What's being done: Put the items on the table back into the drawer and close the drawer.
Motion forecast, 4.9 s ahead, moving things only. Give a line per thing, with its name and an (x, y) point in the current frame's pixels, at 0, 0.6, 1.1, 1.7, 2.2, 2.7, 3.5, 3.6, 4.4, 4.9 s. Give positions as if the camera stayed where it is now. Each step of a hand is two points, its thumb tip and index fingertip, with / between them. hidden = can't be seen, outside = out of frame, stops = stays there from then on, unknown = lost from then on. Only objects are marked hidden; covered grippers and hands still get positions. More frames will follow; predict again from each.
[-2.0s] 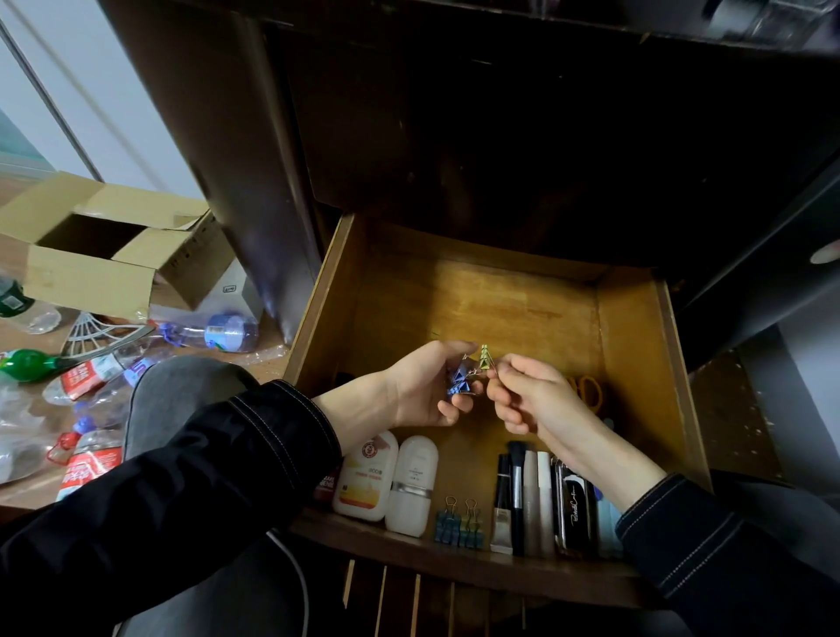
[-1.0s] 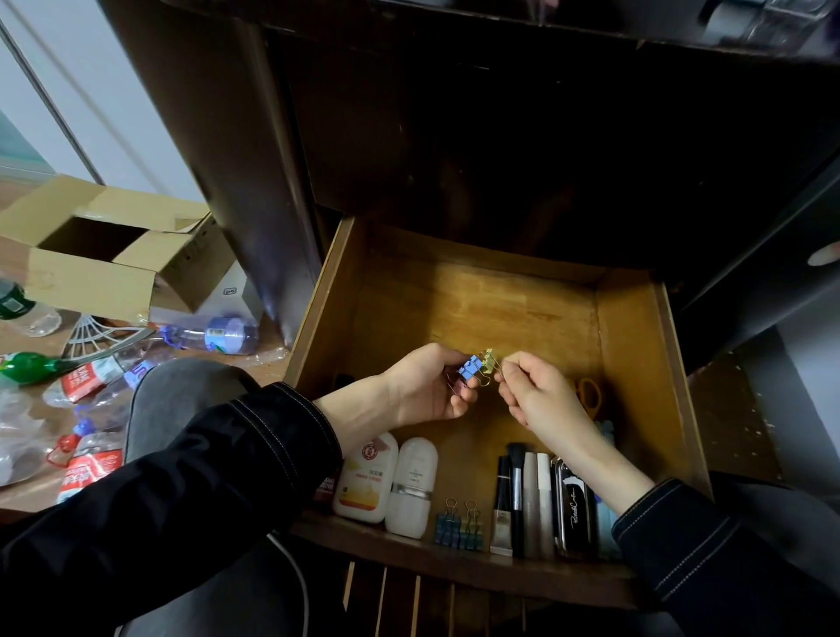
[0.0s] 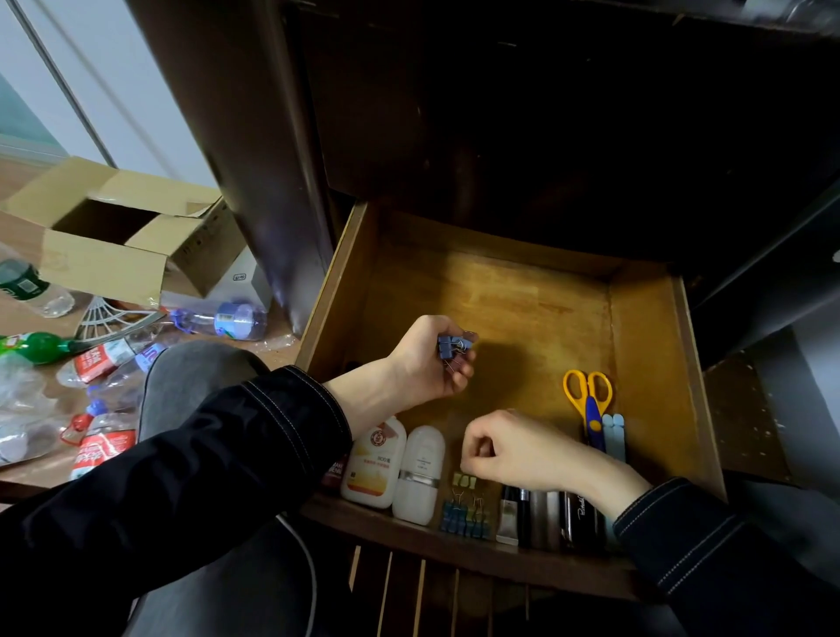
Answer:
small yellow binder clip: (465, 481) (458, 498) stops
small blue binder clip: (448, 347) (450, 350) (473, 370) (492, 376) (502, 388) (482, 466) (484, 491) (484, 494) (479, 499) (479, 499)
small blue binder clip: (462, 344) (466, 348) (487, 367) (477, 373) (490, 353) (475, 353) (474, 354) (473, 353) (472, 358) (493, 380)
small pink binder clip: hidden hidden (473, 388) (468, 381) (467, 367) (457, 368) (455, 369) (454, 368) (451, 372) (455, 383)
left hand: (461, 341)/(475, 344) (464, 342)/(481, 349) (490, 360)/(499, 375) (492, 364)/(486, 365) (492, 347)/(502, 348) (480, 347)/(485, 348) (478, 348)/(481, 350) (477, 347)/(480, 350) (476, 353)/(473, 357) (480, 367)/(483, 368)
right hand: (456, 464)/(469, 466) (460, 454)/(471, 463) (498, 364)/(495, 362) (501, 375)/(509, 381) (506, 376)/(506, 382) (483, 451)/(489, 461) (480, 475)/(484, 478) (480, 482)/(484, 486) (483, 407)/(487, 428) (501, 369)/(506, 393)

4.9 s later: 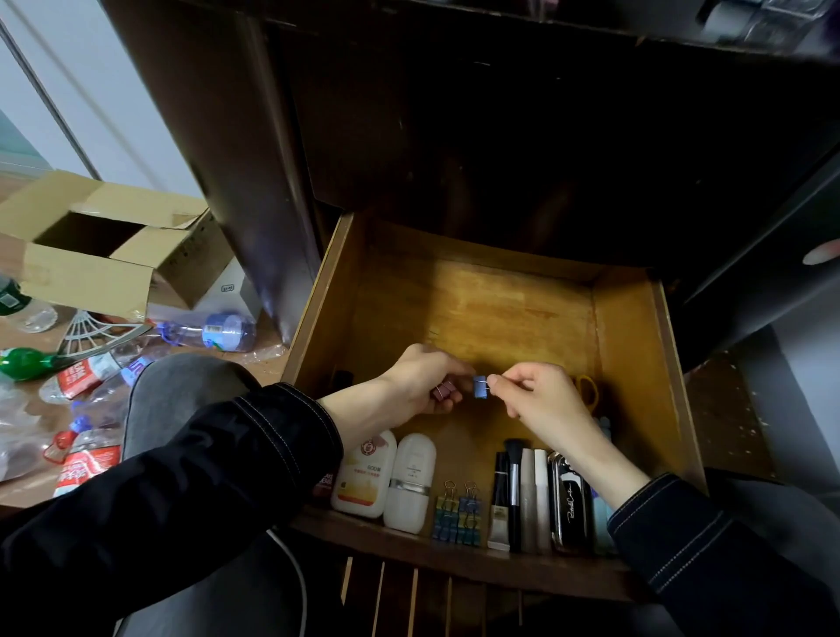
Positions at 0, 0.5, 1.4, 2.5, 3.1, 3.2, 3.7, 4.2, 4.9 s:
small blue binder clip: (480, 386) (451, 480) (450, 491) stops
small pink binder clip: (444, 390) (437, 383) (436, 382) (475, 402) (476, 463) (478, 478) (472, 493) stops
left hand: (468, 374)/(472, 375) (451, 364)/(464, 368) (448, 364)/(464, 368) (475, 372)/(490, 387) (449, 378)/(461, 366) (454, 380)/(466, 370) (454, 381)/(468, 373) (455, 381)/(467, 372) (448, 370)/(457, 361)
right hand: (489, 375)/(494, 398) (445, 463)/(458, 472) (470, 488)/(479, 495) (473, 400)/(473, 390) (473, 449)/(470, 445) (475, 465)/(469, 457) (473, 481)/(464, 472) (470, 482)/(462, 474) (445, 469)/(455, 475)

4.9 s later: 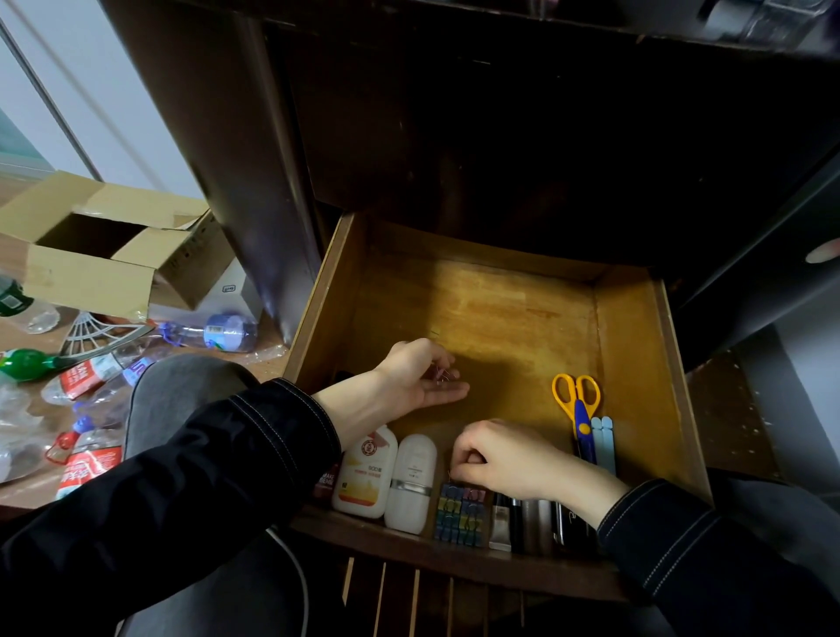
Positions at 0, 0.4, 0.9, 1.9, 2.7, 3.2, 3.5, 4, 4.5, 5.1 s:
small pink binder clip: (441, 376) (441, 375) (440, 377) (471, 425) (464, 481) stops
small clear bottle with white cap: (753, 20) (753, 20) (753, 20) (753, 20) (753, 20) (753, 20) (753, 20) (753, 20) (743, 10) outside
left hand: (449, 370)/(458, 361) (449, 369)/(457, 360) (449, 371)/(459, 366) (440, 365)/(460, 361) (441, 386)/(448, 375) (440, 375)/(448, 370) (466, 280)/(477, 276) outside outside outside
right hand: (446, 469)/(456, 475) (467, 472)/(482, 474) (466, 451)/(478, 461) (467, 421)/(480, 427) (460, 466)/(463, 469) (474, 429)/(474, 442) (551, 314)/(537, 315) outside outside outside

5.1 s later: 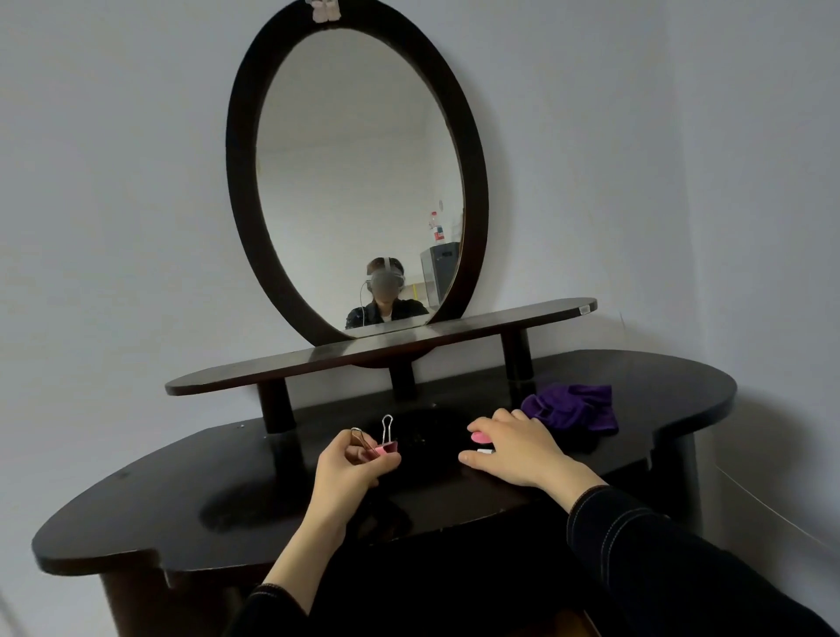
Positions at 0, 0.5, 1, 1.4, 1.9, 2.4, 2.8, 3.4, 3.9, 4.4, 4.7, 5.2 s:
large pink binder clip: (382, 449) (410, 488) outside outside outside outside outside outside stops
round pink-lidded compact: (482, 437) (488, 447) outside outside outside outside outside outside outside outside outside outside
small clear bottle with white cap: (487, 452) (511, 576) outside outside outside outside outside outside outside outside outside outside
left hand: (397, 461)/(377, 454) (425, 478)/(413, 481) outside outside outside outside outside outside outside outside outside outside
right hand: (458, 451)/(468, 423) (477, 460)/(483, 435) outside outside outside outside outside outside outside outside outside outside

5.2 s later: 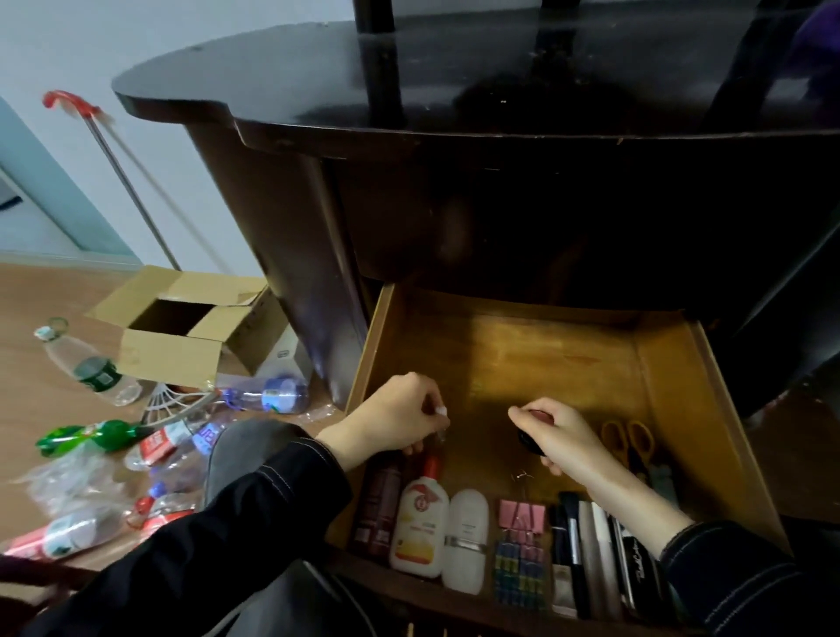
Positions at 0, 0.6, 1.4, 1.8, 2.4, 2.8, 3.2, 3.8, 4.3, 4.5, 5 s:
round pink-lidded compact: (535, 427) (541, 429) (587, 461) (584, 476) (605, 489) stops
small clear bottle with white cap: (440, 420) (425, 446) hidden hidden hidden hidden outside stops
wooden drawer: (549, 453) (549, 453) (549, 453) (549, 453) (549, 453) (549, 453) (549, 453) (525, 447) (520, 425) (522, 409) (519, 388)
left hand: (443, 415)/(438, 413) (423, 431)/(421, 429) (480, 441)/(484, 438) (481, 445)/(484, 442) (476, 444)/(479, 444) (490, 481)/(484, 482) outside/(473, 591) (481, 621)/(453, 592) (475, 546)/(454, 527) (476, 495)/(461, 479) (429, 446)/(409, 412)
right hand: (510, 405)/(513, 418) (509, 412)/(514, 425) (584, 442)/(570, 439) (590, 451)/(573, 448) (592, 441)/(593, 438) (580, 504)/(573, 503) outside/(540, 607) outside/(546, 604) (539, 572)/(534, 534) (534, 514)/(531, 481) (647, 489)/(695, 449)

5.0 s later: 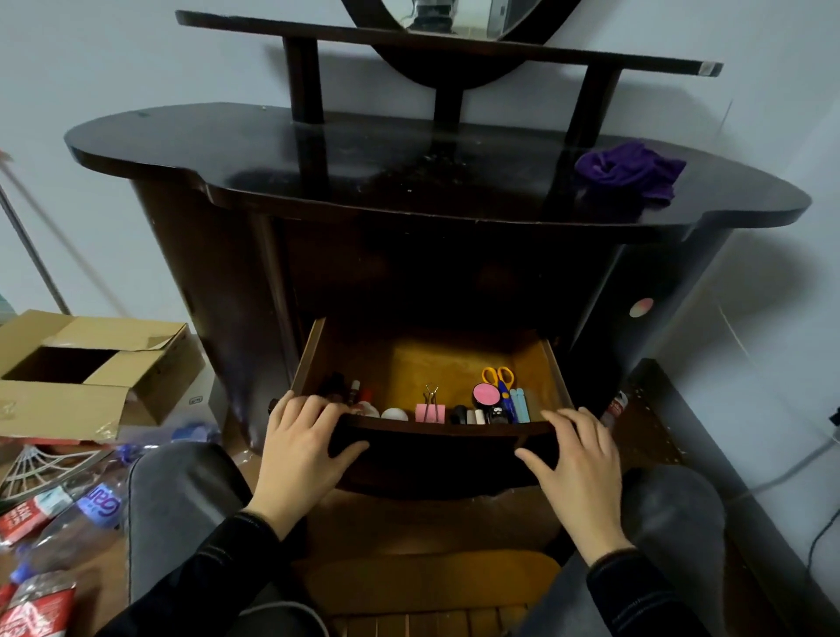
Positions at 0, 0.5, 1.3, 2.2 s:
wooden drawer: (430, 397) (427, 379) (432, 378) (424, 377)
left hand: (363, 438)/(344, 417) (373, 392)/(348, 374) (403, 381)/(320, 362) (398, 347)/(334, 333)
right hand: (521, 455)/(547, 423) (511, 403)/(533, 377) (461, 383)/(536, 373) (447, 359)/(510, 346)

